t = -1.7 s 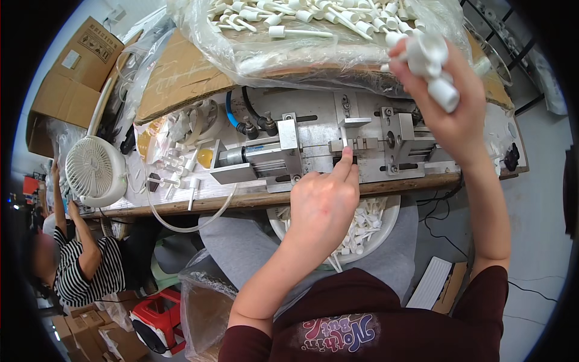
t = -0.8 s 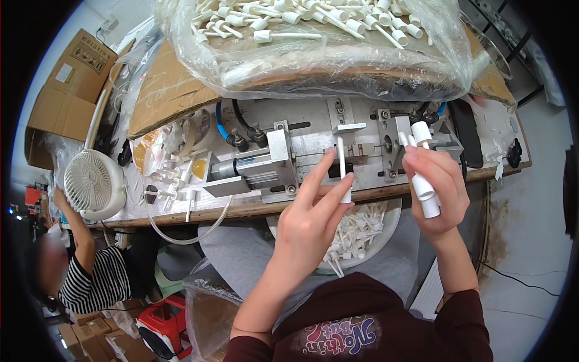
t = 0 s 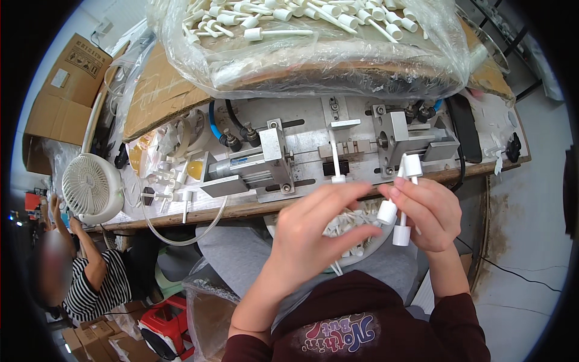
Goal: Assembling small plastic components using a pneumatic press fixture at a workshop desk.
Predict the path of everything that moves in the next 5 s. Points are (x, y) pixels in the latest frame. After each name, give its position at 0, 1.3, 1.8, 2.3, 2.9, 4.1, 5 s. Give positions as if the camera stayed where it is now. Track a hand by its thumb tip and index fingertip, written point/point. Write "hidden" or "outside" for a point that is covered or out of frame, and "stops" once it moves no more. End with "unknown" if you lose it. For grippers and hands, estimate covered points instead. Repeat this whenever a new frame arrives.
bunch of white plastic applicator caps: (403, 199) (417, 176) (408, 192) hidden hidden hidden hidden
bunch of white plastic applicator caps: hidden hidden hidden hidden (328, 5) (389, 167) (421, 182)
white plastic applicator cap: hidden (340, 172) (336, 149) hidden hidden hidden hidden
white plastic applicator cap: hidden hidden hidden (329, 156) (335, 142) hidden hidden
white plastic applicator cap: hidden hidden hidden hidden hidden (345, 170) (343, 143)
left hand: (367, 220)/(367, 191) (343, 209)/(347, 187) (336, 196)/(340, 174) (336, 198)/(337, 176) (340, 194)/(341, 175) (350, 209)/(354, 189) (352, 193)/(350, 181)
right hand: (391, 205)/(392, 188) (398, 185)/(402, 171) (409, 184)/(406, 173) (336, 10)/outside (332, 13)/(341, 4) (380, 157)/(346, 156) (429, 177)/(405, 182)

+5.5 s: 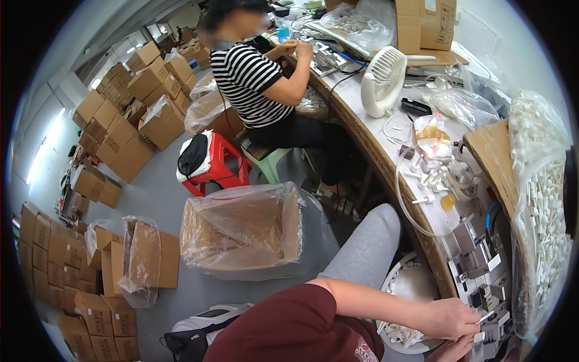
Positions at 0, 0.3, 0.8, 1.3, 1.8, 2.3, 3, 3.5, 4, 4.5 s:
white plastic applicator cap: (485, 318) (478, 307) (481, 306) (473, 295) (472, 306) (478, 293) (484, 293) hidden hidden hidden
white plastic applicator cap: hidden hidden hidden hidden hidden hidden (491, 347) (488, 322) (492, 293) (497, 301)
white plastic applicator cap: (534, 235) (534, 235) (534, 235) (534, 235) (534, 235) (534, 235) (534, 235) (534, 235) (532, 233) (513, 274)
left hand: (458, 338)/(462, 330) (451, 327)/(456, 318) (454, 326)/(458, 318) (447, 318)/(450, 309) (446, 324)/(447, 316) (454, 311)/(469, 302) (459, 310)/(471, 305) (492, 299)/(505, 291) (528, 227)/(533, 222) (496, 285)/(512, 278)
right hand: (481, 331)/(471, 322) (484, 330)/(464, 336) (487, 333)/(463, 338) (491, 334)/(469, 341) (484, 338)/(469, 347) (466, 347)/(473, 344) (470, 349)/(487, 348) (461, 332)/(477, 328) (463, 315)/(468, 311) (521, 292)/(526, 293)

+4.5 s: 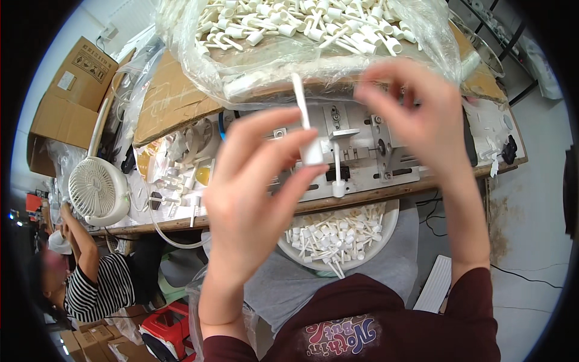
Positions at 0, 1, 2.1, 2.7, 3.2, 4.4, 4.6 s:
bunch of white plastic applicator caps: hidden (375, 16) (406, 186) (406, 199) (399, 202) hidden hidden
white plastic applicator cap: (306, 122) (340, 153) hidden hidden hidden hidden hidden
white plastic applicator cap: hidden hidden hidden (340, 172) (337, 156) hidden hidden
white plastic applicator cap: hidden hidden hidden hidden hidden (382, 177) (339, 162)
left hand: (310, 163)/(308, 131) (357, 199)/(353, 173) (345, 198)/(344, 181) (344, 208)/(347, 189) (349, 206)/(349, 184) (363, 226)/(373, 195) (337, 204)/(344, 178)
right hand: (361, 97)/(372, 82) outside/(377, 7) (397, 194)/(397, 170) (387, 198)/(393, 181) (392, 203)/(390, 183) (384, 127)/(360, 149) (374, 56)/(370, 51)

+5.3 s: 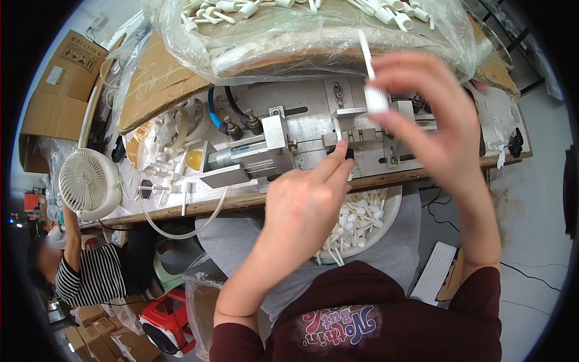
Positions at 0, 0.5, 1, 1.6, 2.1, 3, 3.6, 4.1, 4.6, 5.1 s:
white plastic applicator cap: (372, 77) (339, 132) (339, 152) hidden hidden hidden hidden hidden hidden hidden
white plastic applicator cap: hidden hidden (259, 16) (343, 153) (340, 132) hidden hidden hidden hidden hidden
white plastic applicator cap: hidden hidden hidden hidden hidden (327, 137) (339, 135) hidden hidden hidden
white plastic applicator cap: hidden hidden hidden hidden hidden hidden hidden (344, 154) (342, 139) hidden
white plastic applicator cap: hidden hidden hidden hidden hidden hidden outside (408, 88) (447, 130) (349, 162)
left hand: (345, 184)/(349, 162) outside (270, 19)/outside (340, 194)/(347, 171) (344, 184)/(347, 165) (335, 182)/(334, 149) (345, 185)/(347, 163) (347, 195)/(350, 169) (347, 185)/(349, 164) (246, 23)/(239, 4)
right hand: (382, 115)/(378, 83) (352, 184)/(349, 169) (347, 142)/(353, 118) (277, 12)/outside (326, 6)/(327, 0) (358, 39)/(343, 15) (359, 16)/(364, 13) (386, 123)/(369, 117) (455, 135)/(417, 104) (363, 198)/(360, 181)

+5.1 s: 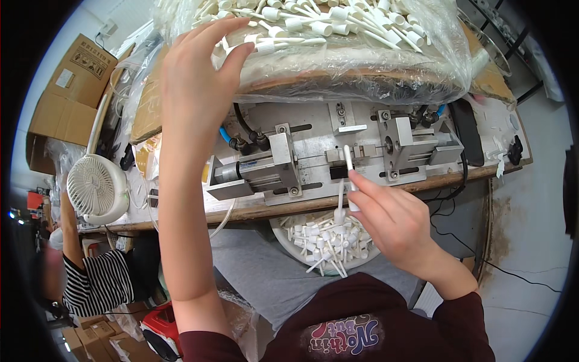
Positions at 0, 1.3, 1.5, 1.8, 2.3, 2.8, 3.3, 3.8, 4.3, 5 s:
bunch of white plastic applicator caps: hidden (264, 38) (270, 27) outside (412, 59) (400, 208) (419, 203) (383, 186) hidden hidden
white plastic applicator cap: hidden hidden hidden hidden hidden (360, 191) (343, 152) (346, 170) hidden hidden
white plastic applicator cap: hidden hidden hidden hidden hidden hidden hidden (373, 203) (342, 154) hidden
white plastic applicator cap: hidden hidden hidden hidden hidden hidden hidden hidden (401, 173) (344, 158)
left hand: (254, 45)/(248, 26) (344, 203)/(347, 183) (345, 197)/(349, 179) (347, 199)/(350, 177) (330, 148)/(322, 105) (364, 224)/(362, 190) (344, 200)/(349, 179) (368, 229)/(371, 199) (348, 197)/(351, 178) (356, 268)/(355, 246)
right hand: (364, 211)/(361, 194) (293, 38)/(266, 28) (296, 28)/(281, 20) (333, 11)/outside (385, 81)/(377, 40) (379, 211)/(373, 195) (399, 198)/(404, 181) (386, 198)/(380, 170) (383, 200)/(393, 162) (356, 199)/(351, 182)

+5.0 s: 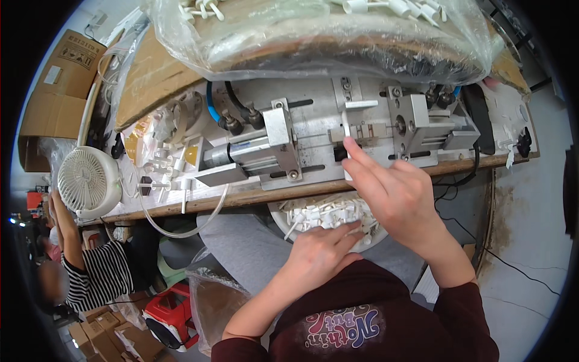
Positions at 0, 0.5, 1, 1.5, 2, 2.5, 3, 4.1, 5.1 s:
white plastic applicator cap: hidden hidden hidden hidden hidden (394, 22) (349, 150) hidden hidden
white plastic applicator cap: hidden hidden hidden hidden hidden (337, 0) (315, 12) (349, 136) hidden
white plastic applicator cap: hidden hidden hidden hidden hidden hidden hidden (352, 3) (344, 126)
round white basin of plastic parts: (330, 220) (330, 220) (339, 221) (339, 220) (344, 245) stops
left hand: (360, 257)/(359, 234) (275, 214)/(273, 205) (281, 199)/(274, 191) (279, 212)/(268, 204) (328, 199)/(333, 188) (348, 8)/outside (324, 28)/outside (350, 185)/(357, 166) (377, 3)/outside
right hand: (361, 184)/(356, 165) (345, 242)/(334, 231) (327, 240)/(316, 236) (329, 227)/(319, 220) (408, 55)/(407, 39) (373, 28)/(388, 24) (367, 191)/(357, 172) (343, 13)/(339, 9) (365, 184)/(358, 167)

